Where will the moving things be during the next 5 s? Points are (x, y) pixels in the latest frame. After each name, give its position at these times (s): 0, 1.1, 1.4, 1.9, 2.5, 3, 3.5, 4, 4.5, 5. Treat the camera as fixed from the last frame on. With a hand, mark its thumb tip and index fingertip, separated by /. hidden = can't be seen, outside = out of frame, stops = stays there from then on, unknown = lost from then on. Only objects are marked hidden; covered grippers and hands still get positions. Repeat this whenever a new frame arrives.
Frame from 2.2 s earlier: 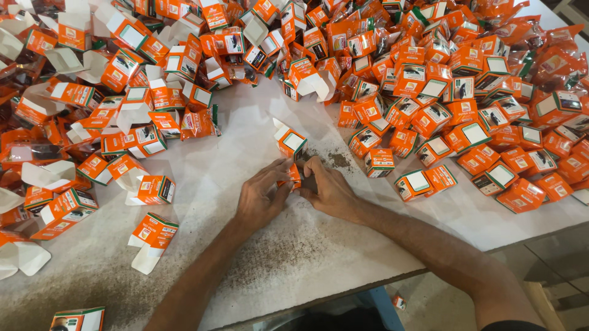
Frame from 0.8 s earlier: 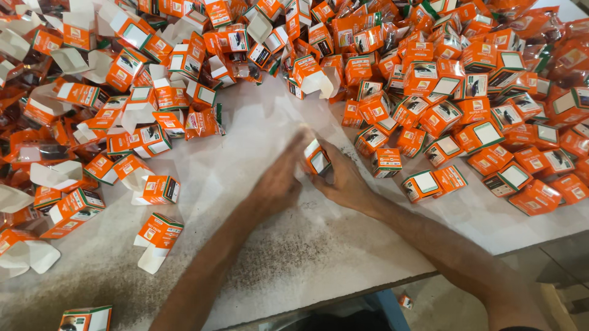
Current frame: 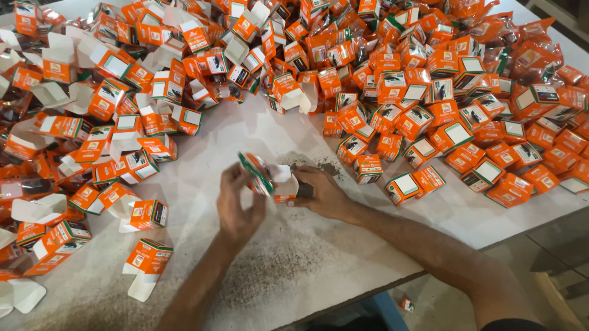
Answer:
small orange carton: (285, 185) (282, 181) (280, 183) (282, 185) (288, 186) (289, 186) (354, 97) (364, 94) stops
small orange carton: hidden hidden hidden hidden (249, 166) (249, 166) (254, 163) (289, 180) (286, 185) (286, 185)
orange and green plastic pouch: (257, 174) (276, 180) (278, 180) hidden hidden hidden hidden hidden hidden hidden
orange and green plastic pouch: hidden hidden hidden hidden hidden hidden hidden hidden (245, 122) (283, 187)
left hand: (263, 186)/(253, 172) (281, 177)/(264, 160) (280, 176)/(280, 170) (271, 176)/(277, 177) (286, 199)/(285, 183) (282, 204)/(287, 194) (261, 175)/(241, 151) (240, 132)/(241, 95) (252, 126)/(249, 112) (286, 206)/(277, 190)
right hand: (289, 207)/(285, 182) (288, 201)/(285, 166) (292, 200)/(288, 169) (292, 200)/(284, 179) (291, 197)/(300, 177) (292, 200)/(286, 187) (321, 146)/(347, 112) (288, 195)/(291, 167) (290, 201)/(286, 169) (287, 206)/(284, 181)

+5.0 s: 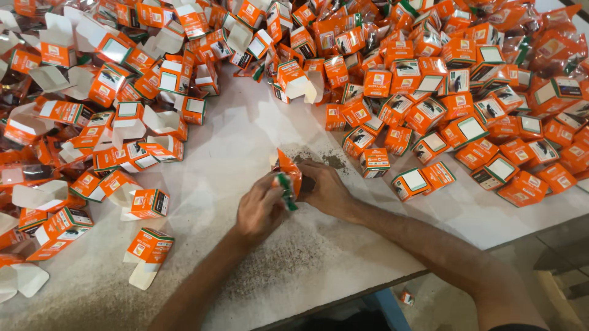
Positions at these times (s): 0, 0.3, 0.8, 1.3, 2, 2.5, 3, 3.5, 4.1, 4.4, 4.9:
small orange carton: (290, 177) (285, 177) (286, 175) (283, 177) (287, 181) (288, 178) (348, 74) (352, 78) stops
small orange carton: (293, 78) (293, 78) (293, 78) (293, 78) (293, 78) (293, 78) (293, 78) (318, 107) (301, 161) (291, 171) (288, 181)
orange and green plastic pouch: hidden hidden hidden hidden hidden hidden hidden hidden hidden (248, 136) (291, 181)
left hand: (289, 199)/(280, 183) (291, 198)/(285, 178) (284, 176)/(269, 157) (282, 175)/(282, 164) (289, 191)/(286, 172) (289, 193)/(285, 185) (277, 167)/(274, 155) (309, 115)/(303, 117) (265, 96)/(266, 68) (247, 147)/(255, 126) (286, 198)/(284, 182)
right hand: (291, 198)/(288, 173) (289, 198)/(286, 170) (291, 195)/(291, 156) (296, 193)/(284, 167) (295, 191)/(297, 165) (290, 193)/(294, 167) (335, 126)/(364, 91) (314, 159)/(344, 117) (297, 180)/(306, 148) (292, 189)/(292, 159) (293, 194)/(287, 166)

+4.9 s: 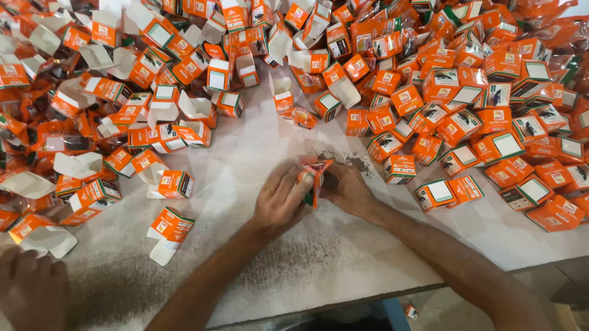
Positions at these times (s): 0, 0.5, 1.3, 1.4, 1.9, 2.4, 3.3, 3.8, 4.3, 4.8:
small orange carton: (311, 179) (307, 173) (305, 179) (305, 179) (310, 180) (312, 179) (419, 75) hidden hidden hidden
small orange carton: (327, 105) (327, 105) (327, 105) (327, 105) (327, 105) (327, 105) (327, 105) (348, 100) (327, 123) (327, 123)
small orange carton: (399, 169) (399, 169) (399, 169) (399, 169) (399, 169) (399, 169) (399, 169) (399, 169) (399, 169) (419, 165)
small orange carton: (434, 195) (434, 195) (434, 195) (434, 195) (434, 195) (434, 195) (434, 195) (434, 195) (434, 192) (465, 194)
small orange carton: (464, 189) (464, 189) (464, 189) (464, 189) (464, 189) (464, 189) (464, 189) (464, 189) (444, 214) (465, 212)
small orange carton: (357, 122) (357, 122) (357, 122) (357, 122) (357, 122) (357, 122) (357, 122) (356, 135) hidden hidden
left hand: (306, 195)/(307, 179) (308, 179)/(305, 171) (292, 173)/(304, 168) (297, 170)/(303, 171) (307, 193)/(307, 178) (306, 188)/(304, 181) (326, 152)/(329, 133) (338, 118)/(330, 88) (401, 156)/(386, 127) (411, 150)/(402, 123)
right hand: (313, 192)/(309, 164) (309, 197)/(308, 161) (312, 195)/(306, 173) (310, 197)/(305, 173) (312, 190)/(325, 171) (312, 191)/(312, 176) (358, 140)/(377, 112) (339, 160)/(349, 131) (404, 213)/(427, 173) (440, 201)/(487, 163)

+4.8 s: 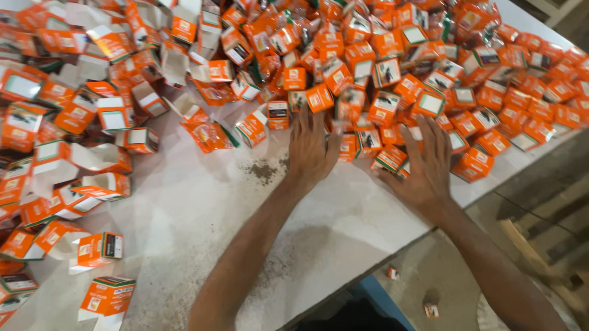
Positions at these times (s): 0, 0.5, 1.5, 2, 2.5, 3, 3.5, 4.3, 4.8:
small orange carton: (251, 129) (242, 144) (248, 185) (236, 190) (237, 191) (237, 189) (235, 191) (238, 194) (239, 197)
orange and green plastic pouch: (212, 135) (212, 135) (189, 197) (228, 195) (227, 196) (232, 193) (230, 191) hidden hidden
small orange carton: (393, 179) (409, 172) stops
left hand: (337, 133)/(321, 109) (253, 148)/(237, 126) (214, 196)/(194, 180) (246, 207)/(233, 181) (242, 198)/(234, 183) (235, 187)/(237, 181) (238, 185)/(237, 175) (229, 188)/(234, 188) (238, 212)/(234, 193)
right hand: (374, 173)/(401, 128) (312, 221)/(307, 185) (258, 200)/(251, 173) (255, 204)/(236, 179) (248, 205)/(238, 179) (248, 204)/(235, 176) (250, 205)/(240, 172) (249, 214)/(238, 187) (250, 204)/(245, 178)

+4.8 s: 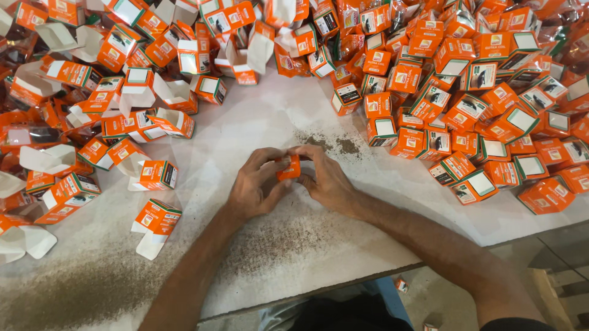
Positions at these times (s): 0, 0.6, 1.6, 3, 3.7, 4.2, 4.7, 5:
small orange carton: (289, 167) (289, 170) (347, 105) hidden hidden hidden hidden hidden
small orange carton: hidden (271, 110) (271, 110) (296, 152) (293, 157) (292, 159) stops
orange and green plastic pouch: hidden hidden hidden (248, 137) (296, 161) (295, 161) hidden hidden
left hand: (284, 181)/(286, 162) (285, 180)/(285, 165) (270, 162)/(264, 147) (254, 141)/(251, 132) (293, 169)/(297, 151) (290, 155)/(286, 151) (283, 155)/(281, 148) (275, 154)/(281, 153)
right hand: (294, 177)/(298, 151) (291, 182)/(288, 159) (343, 119)/(351, 100) (302, 173)/(305, 141) (297, 185)/(299, 152) (295, 186)/(296, 151) (298, 181)/(296, 151) (300, 180)/(294, 153)

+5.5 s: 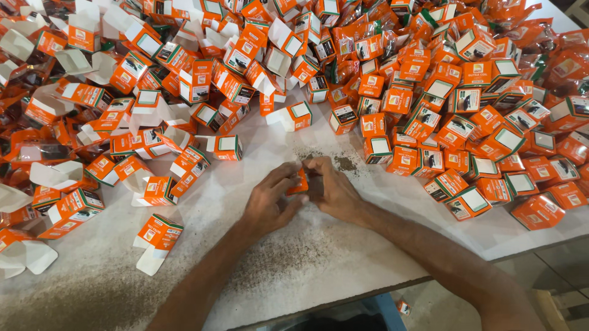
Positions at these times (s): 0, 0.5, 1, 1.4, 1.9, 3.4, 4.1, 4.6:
small orange carton: (297, 181) (302, 183) (310, 165) hidden hidden hidden hidden hidden
small orange carton: (226, 147) (226, 147) (226, 147) (231, 147) (306, 172) (337, 143) stops
left hand: (298, 194)/(296, 180) (298, 192)/(295, 183) (294, 187)/(293, 175) (234, 159)/(230, 133) (216, 107)/(215, 94) (245, 143)/(245, 128) (335, 79)/(348, 59) (313, 109)/(316, 87)
right hand: (301, 194)/(309, 166) (303, 195)/(299, 178) (325, 175)/(304, 161) (312, 168)/(319, 138) (302, 193)/(305, 163) (333, 159)/(343, 132) (333, 167)/(349, 135) (333, 168)/(339, 144)

